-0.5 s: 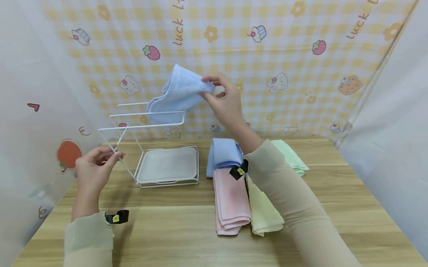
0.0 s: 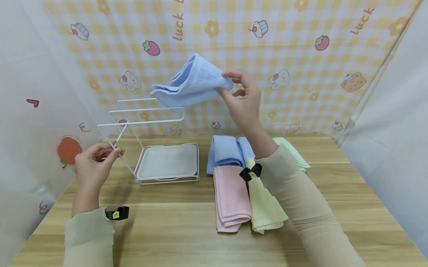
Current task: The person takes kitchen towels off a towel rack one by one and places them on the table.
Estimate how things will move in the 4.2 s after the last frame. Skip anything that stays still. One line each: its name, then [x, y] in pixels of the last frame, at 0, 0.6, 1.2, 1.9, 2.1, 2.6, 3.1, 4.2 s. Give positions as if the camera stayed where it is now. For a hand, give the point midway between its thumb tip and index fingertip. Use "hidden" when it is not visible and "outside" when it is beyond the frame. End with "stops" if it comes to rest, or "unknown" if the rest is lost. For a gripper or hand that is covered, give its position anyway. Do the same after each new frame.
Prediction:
light blue towel: [191, 84] [223, 95] [256, 132] [286, 154] [295, 160] [316, 172] [317, 192] [302, 192]
right hand: [218, 79] [250, 78] [278, 110] [303, 126] [309, 128] [324, 136] [317, 155] [299, 163]

